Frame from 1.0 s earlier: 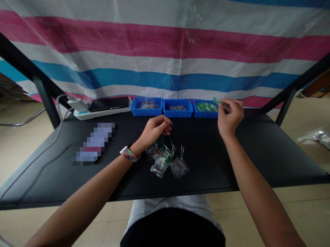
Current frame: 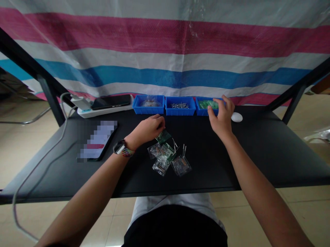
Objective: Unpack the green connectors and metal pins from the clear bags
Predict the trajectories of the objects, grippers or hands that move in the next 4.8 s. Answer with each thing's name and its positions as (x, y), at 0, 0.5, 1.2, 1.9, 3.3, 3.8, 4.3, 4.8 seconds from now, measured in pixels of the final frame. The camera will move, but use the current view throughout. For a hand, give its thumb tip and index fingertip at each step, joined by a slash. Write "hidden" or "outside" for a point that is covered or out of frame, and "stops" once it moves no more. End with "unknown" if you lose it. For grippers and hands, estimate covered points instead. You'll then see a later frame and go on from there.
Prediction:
clear bag of green connectors: (164, 136) (167, 123) (180, 119) (179, 121) (181, 122) (177, 122) (177, 121) (194, 109)
left hand: (163, 128)/(163, 128) (165, 115)/(162, 114) (178, 121)/(173, 118) (179, 125)/(175, 126) (180, 125)/(174, 130) (168, 112)/(173, 135) (178, 123)/(176, 124) (177, 125)/(174, 123)
right hand: (209, 107)/(212, 100) (201, 110)/(200, 110) (177, 128)/(181, 120) (177, 127)/(179, 124) (182, 122)/(183, 124) (184, 124)/(177, 124) (184, 121)/(184, 107) (196, 110)/(198, 109)

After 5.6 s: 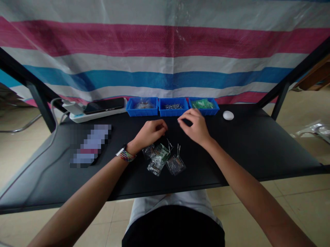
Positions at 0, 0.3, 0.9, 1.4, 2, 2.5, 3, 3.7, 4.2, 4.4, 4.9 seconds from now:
clear bag of green connectors: (160, 154) (160, 154) (162, 146) (168, 128) (168, 122) (169, 120) (169, 120) (169, 122) (170, 120) stops
left hand: (165, 130)/(167, 132) (159, 121)/(161, 123) (161, 122)/(162, 124) (170, 126)/(165, 131) (171, 127)/(167, 125) (167, 123)/(162, 126) (168, 122)/(161, 126) (170, 124)/(165, 126) (162, 115)/(161, 127) (162, 114)/(163, 131) (168, 122)/(167, 123)
right hand: (180, 120)/(178, 123) (162, 145)/(156, 146) (166, 137)/(165, 139) (173, 121)/(174, 122) (169, 126)/(172, 122) (172, 123)/(174, 121) (173, 121)/(174, 122) (170, 125)/(171, 123) (173, 122)/(174, 122) (174, 124)/(170, 123) (178, 119)/(175, 110)

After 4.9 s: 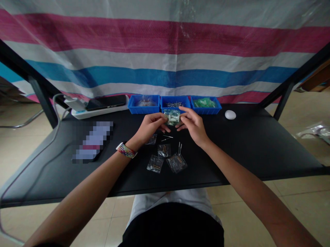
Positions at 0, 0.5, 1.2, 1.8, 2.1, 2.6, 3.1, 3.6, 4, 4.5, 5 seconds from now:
clear bag of green connectors: (173, 117) (174, 115) (172, 117) (192, 103) (199, 103) (201, 103) (205, 102) stops
thin metal pin: hidden hidden hidden (186, 125) (186, 125) (186, 125) (186, 125) (185, 124) (174, 124) (174, 122) (175, 121)
left hand: (170, 120)/(168, 121) (163, 112)/(164, 129) (171, 119)/(169, 121) (169, 119)/(169, 118) (169, 121)/(169, 121) (167, 121)/(168, 121) (167, 121)/(167, 121) (167, 121)/(167, 121) (169, 120)/(169, 127) (173, 122)/(168, 127) (173, 122)/(169, 124)
right hand: (180, 117)/(177, 108) (177, 120)/(176, 118) (179, 116)/(177, 109) (193, 106)/(192, 103) (206, 104)/(201, 99) (194, 109)/(195, 103) (195, 112)/(194, 116) (190, 126)/(190, 126) (179, 126)/(181, 126) (177, 125)/(179, 122) (178, 119)/(180, 125)

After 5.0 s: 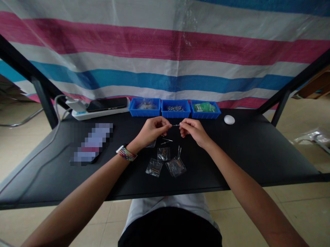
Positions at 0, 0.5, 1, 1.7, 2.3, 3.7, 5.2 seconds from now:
left hand: (174, 126)/(170, 128) (169, 118)/(169, 129) (172, 126)/(169, 127) (170, 127)/(168, 124) (171, 127)/(167, 128) (164, 128)/(169, 123) (171, 122)/(169, 127)
right hand: (179, 123)/(181, 129) (179, 124)/(181, 125) (179, 123)/(179, 123) (176, 126)/(179, 127) (176, 126)/(179, 125) (173, 128)/(171, 126) (173, 126)/(174, 127)

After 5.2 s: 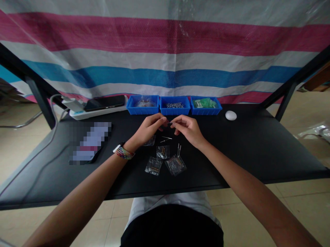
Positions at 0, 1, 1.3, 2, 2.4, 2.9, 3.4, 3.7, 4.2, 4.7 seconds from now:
thin metal pin: (169, 123) (171, 121) (171, 121) (176, 114) hidden hidden hidden hidden hidden hidden
thin metal pin: (167, 137) (167, 137) (167, 137) (167, 137) (168, 138) (170, 126) (169, 122) stops
left hand: (169, 119)/(167, 125) (171, 125)/(165, 121) (168, 118)/(167, 127) (168, 129)/(167, 129) (164, 137)/(166, 139) (166, 128)/(168, 128) (168, 123)/(166, 126) (167, 123)/(164, 123) (167, 120)/(166, 124) (168, 122)/(165, 126)
right hand: (171, 124)/(172, 124) (174, 120)/(176, 124) (175, 121)/(176, 123) (180, 113)/(183, 114) (188, 110)/(185, 109) (170, 124)/(173, 131) (171, 123)/(173, 122) (174, 117)/(174, 124) (175, 120)/(176, 120) (175, 120)/(176, 119)

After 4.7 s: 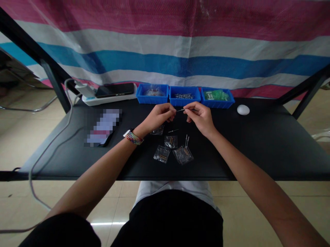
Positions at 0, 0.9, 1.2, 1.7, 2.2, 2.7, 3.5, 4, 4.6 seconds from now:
thin metal pin: (180, 110) (208, 91) hidden hidden hidden hidden hidden hidden hidden
thin metal pin: (173, 131) (173, 131) (174, 128) (175, 123) (179, 115) (181, 110) (180, 110) (182, 111) (182, 113)
left hand: (177, 112)/(174, 116) (178, 122)/(176, 121) (175, 129)/(175, 127) (173, 127)/(174, 125) (175, 120)/(178, 116) (179, 111)/(176, 111) (177, 107)/(174, 117) (177, 115)/(177, 116) (177, 117)/(178, 120)
right hand: (185, 110)/(185, 109) (207, 91)/(207, 93) (199, 98)/(198, 95) (179, 124)/(179, 125) (181, 115)/(180, 118) (181, 112)/(180, 117) (182, 112)/(184, 111) (184, 108)/(184, 113) (186, 112)/(185, 111)

